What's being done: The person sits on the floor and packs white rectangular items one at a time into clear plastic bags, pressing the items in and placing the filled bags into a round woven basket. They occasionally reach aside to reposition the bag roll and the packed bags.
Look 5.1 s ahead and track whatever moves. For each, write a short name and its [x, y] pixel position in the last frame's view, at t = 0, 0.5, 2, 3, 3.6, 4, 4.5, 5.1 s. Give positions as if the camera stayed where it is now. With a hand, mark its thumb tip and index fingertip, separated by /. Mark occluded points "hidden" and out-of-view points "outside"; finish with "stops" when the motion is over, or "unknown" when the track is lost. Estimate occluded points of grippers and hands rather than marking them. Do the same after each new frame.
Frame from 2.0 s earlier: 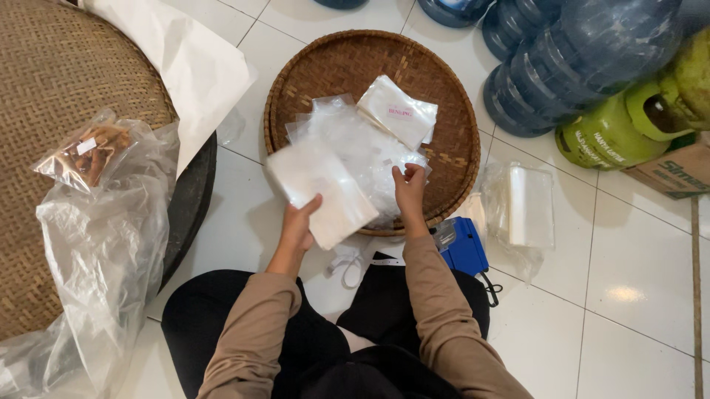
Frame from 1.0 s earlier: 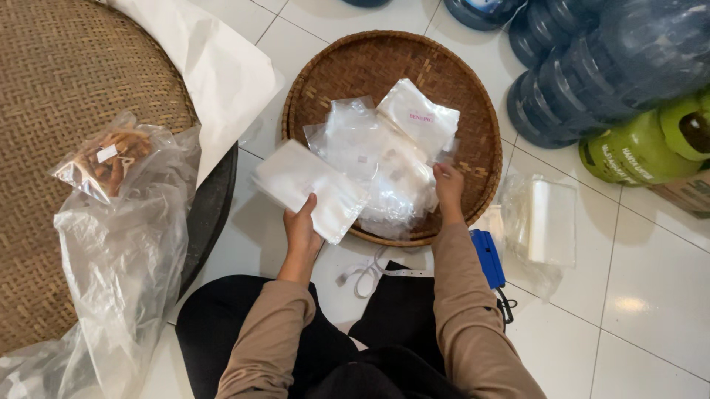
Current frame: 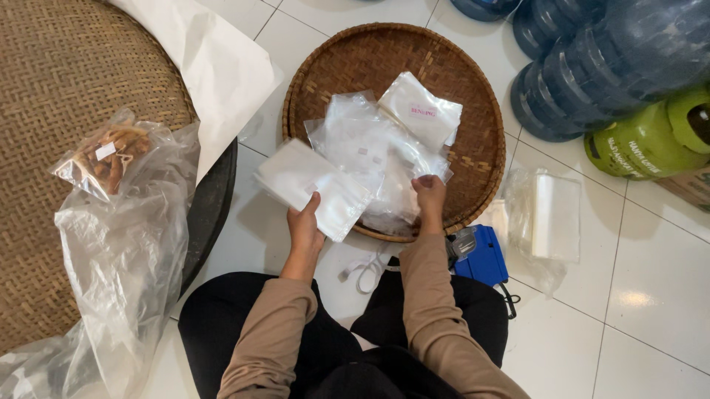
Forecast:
stack of clear plastic bags: [313, 188] [313, 188] [320, 189] [366, 213] [318, 216] [307, 229] [314, 246] [299, 241]
left hand: [318, 195]/[313, 185] [317, 195]/[312, 185] [326, 194]/[320, 186] [348, 196]/[360, 200] [304, 213]/[278, 192] [294, 215]/[271, 193] [286, 221]/[270, 208] [278, 227]/[268, 212]
right hand: [409, 174]/[418, 172] [414, 179]/[408, 172] [418, 176]/[418, 165] [377, 211]/[374, 193] [334, 209]/[345, 191] [324, 210]/[333, 179] [323, 216]/[327, 210] [308, 220]/[309, 204]

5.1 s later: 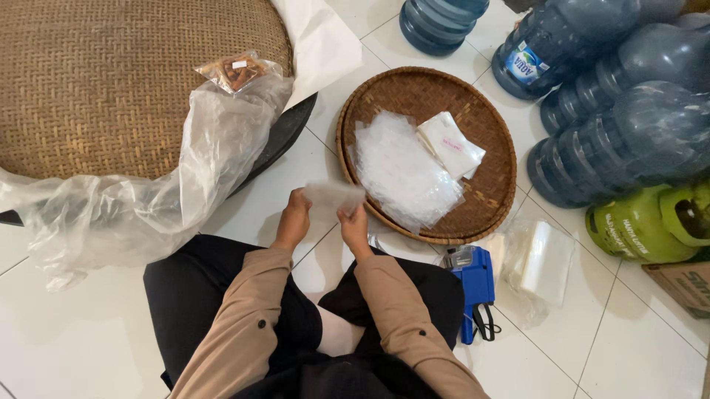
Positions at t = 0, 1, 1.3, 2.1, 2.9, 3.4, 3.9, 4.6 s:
stack of clear plastic bags: [333, 197] [313, 191] stops
round woven basket: [426, 155] [426, 155] [426, 155] [426, 155] [417, 165] stops
left hand: [308, 201]/[304, 187] [300, 214]/[289, 209] [298, 220]/[279, 212] [377, 217]/[385, 211] [321, 197]/[325, 185] [328, 201]/[341, 201] [320, 200]/[329, 197] [324, 205]/[322, 189]
right hand: [335, 203]/[340, 190] [332, 215]/[337, 200] [371, 175]/[396, 161] [424, 199]/[420, 192] [363, 221]/[372, 193] [372, 234]/[388, 201] [362, 218]/[394, 194] [424, 205]/[441, 204]

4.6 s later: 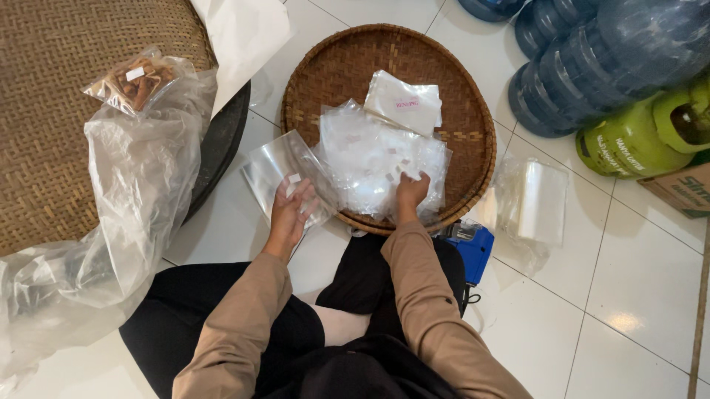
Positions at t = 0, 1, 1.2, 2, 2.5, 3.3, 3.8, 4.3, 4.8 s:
stack of clear plastic bags with stickers: [294, 181] [296, 181] [301, 183] [305, 186] [305, 188] [311, 183] [296, 180] [299, 180] [320, 183]
left hand: [299, 193]/[292, 175] [300, 194]/[298, 179] [305, 191]/[306, 179] [307, 191]/[308, 184] [305, 191]/[305, 181] [289, 181]/[313, 178] [294, 188]/[291, 177] [299, 190]/[297, 179] [315, 191]/[317, 183]
right hand: [405, 167]/[423, 161] [445, 172]/[447, 167] [412, 162]/[409, 156] [416, 180]/[425, 179] [393, 169]/[395, 160] [382, 173]/[376, 159] [349, 151]/[368, 132] [362, 115]/[376, 127] [349, 171]/[346, 163]

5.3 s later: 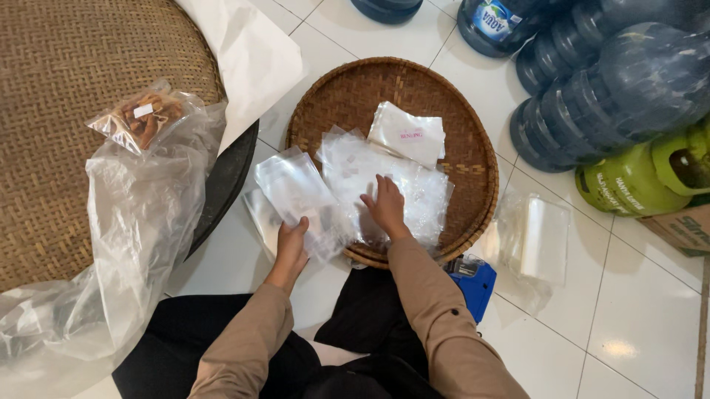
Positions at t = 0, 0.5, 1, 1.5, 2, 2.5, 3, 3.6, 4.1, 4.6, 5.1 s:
stack of clear plastic bags with stickers: [304, 205] [300, 207] [308, 207] [295, 211] [301, 210] [309, 207] [305, 207] [314, 197] [339, 210] stops
left hand: [306, 219]/[305, 208] [301, 219]/[296, 206] [298, 211]/[305, 207] [299, 219]/[290, 206] [309, 218]/[305, 207] [312, 218]/[305, 207] [311, 219]/[306, 207] [322, 219]/[317, 210] [325, 217]/[307, 196] [320, 217]/[304, 202] [318, 220]/[315, 212]
right hand: [359, 196]/[372, 177] [358, 211]/[383, 173] [339, 216]/[347, 200] [373, 201]/[406, 184] [413, 175]/[410, 171] [357, 193]/[384, 181] [424, 180]/[426, 174] [351, 228]/[366, 200] [344, 214]/[346, 205] [337, 211]/[340, 202] [338, 208]/[340, 200]

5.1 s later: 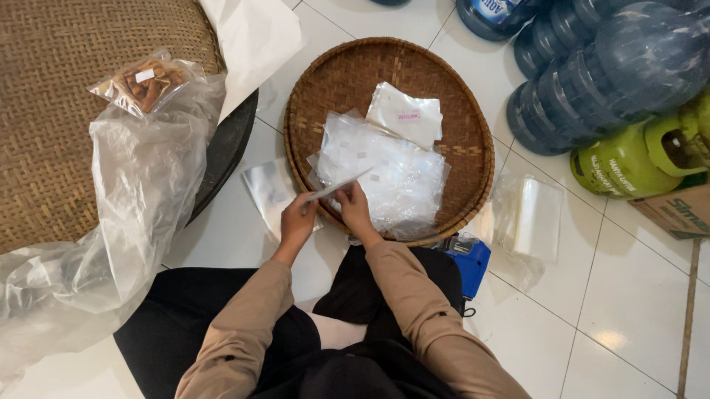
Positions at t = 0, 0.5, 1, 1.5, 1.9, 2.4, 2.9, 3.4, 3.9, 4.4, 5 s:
stack of clear plastic bags with stickers: [335, 186] [301, 184] [301, 187] [304, 186] [301, 184] [299, 187] [310, 193] [309, 195] [309, 194] [312, 195] [319, 193]
left hand: [316, 201]/[313, 193] [303, 190]/[306, 181] [301, 193]/[302, 182] [309, 192]/[311, 184] [308, 194]/[303, 181] [308, 195]/[303, 181] [316, 202]/[312, 191] [314, 202]/[311, 192] [314, 201]/[311, 191] [316, 201]/[313, 192] [289, 189]/[313, 185]
right hand: [336, 189]/[338, 182] [332, 207]/[330, 198] [396, 182]/[410, 177] [356, 197]/[373, 176] [371, 188]/[412, 175] [414, 176]/[418, 171] [367, 180]/[391, 170] [362, 177]/[403, 165] [425, 173]/[429, 162] [440, 165]/[437, 154] [370, 176]/[364, 171]

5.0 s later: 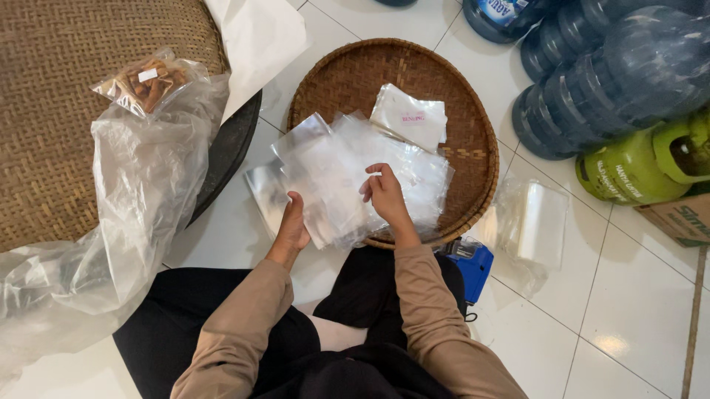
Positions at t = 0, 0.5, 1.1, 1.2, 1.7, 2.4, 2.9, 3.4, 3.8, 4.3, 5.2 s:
stack of clear plastic bags with stickers: [322, 194] [323, 190] [299, 173] [295, 171] [336, 190] [305, 188] [309, 185] [296, 192] [288, 193] [307, 191] [333, 200]
single clear plastic bag with sticker: hidden hidden hidden hidden hidden hidden [353, 131] [312, 106] [315, 106] [326, 111] [349, 181]
left hand: [292, 190]/[316, 186] [328, 207]/[322, 188] [307, 191]/[304, 179] [304, 192]/[303, 179] [340, 216]/[339, 206] [313, 203]/[311, 195] [318, 202]/[317, 193] [308, 201]/[305, 195] [301, 199]/[297, 192] [318, 200]/[314, 192] [335, 211]/[333, 204]
right hand: [373, 178]/[367, 173] [367, 177]/[373, 166] [359, 175]/[360, 161] [371, 179]/[346, 182] [374, 188]/[334, 185] [387, 179]/[413, 167] [380, 180]/[403, 163] [357, 182]/[361, 179] [282, 134]/[289, 105] [343, 123]/[342, 104] [363, 194]/[375, 174]

